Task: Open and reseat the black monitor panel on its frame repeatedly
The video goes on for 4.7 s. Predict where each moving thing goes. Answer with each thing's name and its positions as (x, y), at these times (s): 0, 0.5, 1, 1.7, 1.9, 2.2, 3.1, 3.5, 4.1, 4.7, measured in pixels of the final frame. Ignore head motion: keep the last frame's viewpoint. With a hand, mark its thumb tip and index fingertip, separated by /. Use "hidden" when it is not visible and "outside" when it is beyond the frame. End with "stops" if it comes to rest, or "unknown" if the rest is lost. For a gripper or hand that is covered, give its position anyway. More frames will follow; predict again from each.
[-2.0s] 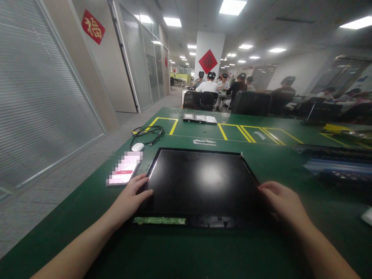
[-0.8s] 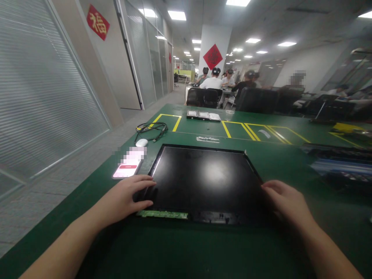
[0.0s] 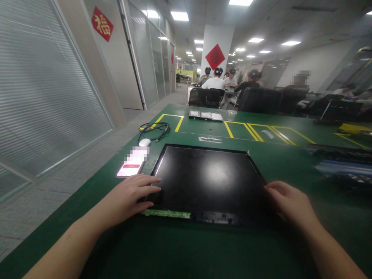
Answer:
left hand: (150, 200)/(162, 192) (152, 201)/(161, 186) (151, 188)/(156, 178) (150, 187)/(155, 180) (151, 186)/(156, 177) (148, 184)/(156, 175) (151, 176)/(153, 166) (149, 178)/(149, 168) (157, 175)/(155, 168) (156, 180)/(157, 173)
right hand: (267, 188)/(266, 189) (268, 187)/(266, 189) (267, 187)/(265, 187) (270, 193)/(264, 187) (269, 191)/(264, 187) (266, 189)/(262, 189) (266, 189)/(259, 185) stops

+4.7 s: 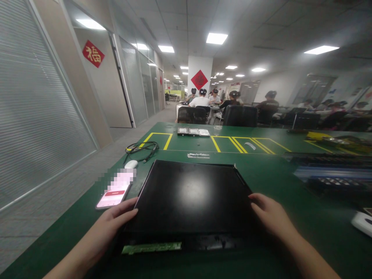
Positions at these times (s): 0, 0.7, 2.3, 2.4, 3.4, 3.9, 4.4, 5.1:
black monitor panel: (192, 195) (190, 195) hidden hidden (269, 182) stops
left hand: (142, 208)/(144, 200) (140, 208)/(143, 192) (146, 225)/(154, 202) (146, 226)/(155, 203) (146, 228)/(156, 212) stops

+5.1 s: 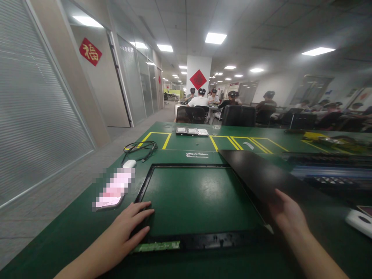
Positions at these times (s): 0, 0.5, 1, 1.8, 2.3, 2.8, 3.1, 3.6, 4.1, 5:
black monitor panel: (267, 180) (258, 175) (235, 177) (212, 195) (199, 197) (181, 198) (177, 196) (184, 197) (188, 198) (190, 198)
left hand: (144, 227)/(155, 211) (143, 224)/(154, 208) (138, 208)/(145, 193) (131, 199)/(138, 190) (118, 207)/(125, 197) (115, 201)/(123, 190) (119, 200)/(125, 188) (128, 203)/(134, 190) (135, 203)/(138, 189) (143, 206)/(144, 192)
right hand: (272, 191)/(274, 187) (273, 189)/(272, 184) (278, 192)/(278, 194) (275, 200)/(279, 197) unknown

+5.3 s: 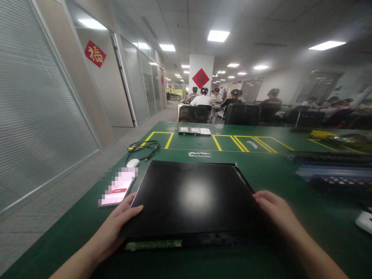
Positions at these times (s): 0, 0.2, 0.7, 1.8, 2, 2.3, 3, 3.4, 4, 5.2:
left hand: (146, 204)/(147, 189) (147, 202)/(147, 189) (142, 201)/(143, 189) (141, 195)/(143, 185) (142, 195)/(143, 185) (142, 197)/(143, 185) (145, 203)/(145, 188) (147, 203)/(146, 186) (147, 201)/(147, 186) (149, 205)/(148, 186)

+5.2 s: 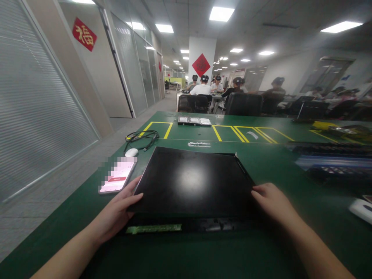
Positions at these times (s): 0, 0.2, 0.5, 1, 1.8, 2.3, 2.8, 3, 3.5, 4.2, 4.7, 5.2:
right hand: (253, 190)/(252, 190) (253, 190)/(252, 190) (253, 190)/(251, 190) (253, 190)/(251, 190) (253, 190)/(251, 190) (253, 190)/(251, 190) (253, 190)/(251, 190) (254, 190)/(252, 189) (253, 193)/(252, 190) (249, 196)/(251, 188) (252, 194)/(251, 188) (255, 213)/(252, 188)

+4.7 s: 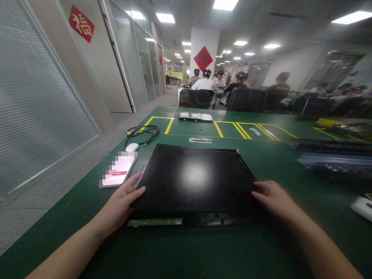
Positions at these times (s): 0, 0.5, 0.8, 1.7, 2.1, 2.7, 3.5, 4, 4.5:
right hand: (253, 191)/(253, 185) (256, 209)/(253, 184) stops

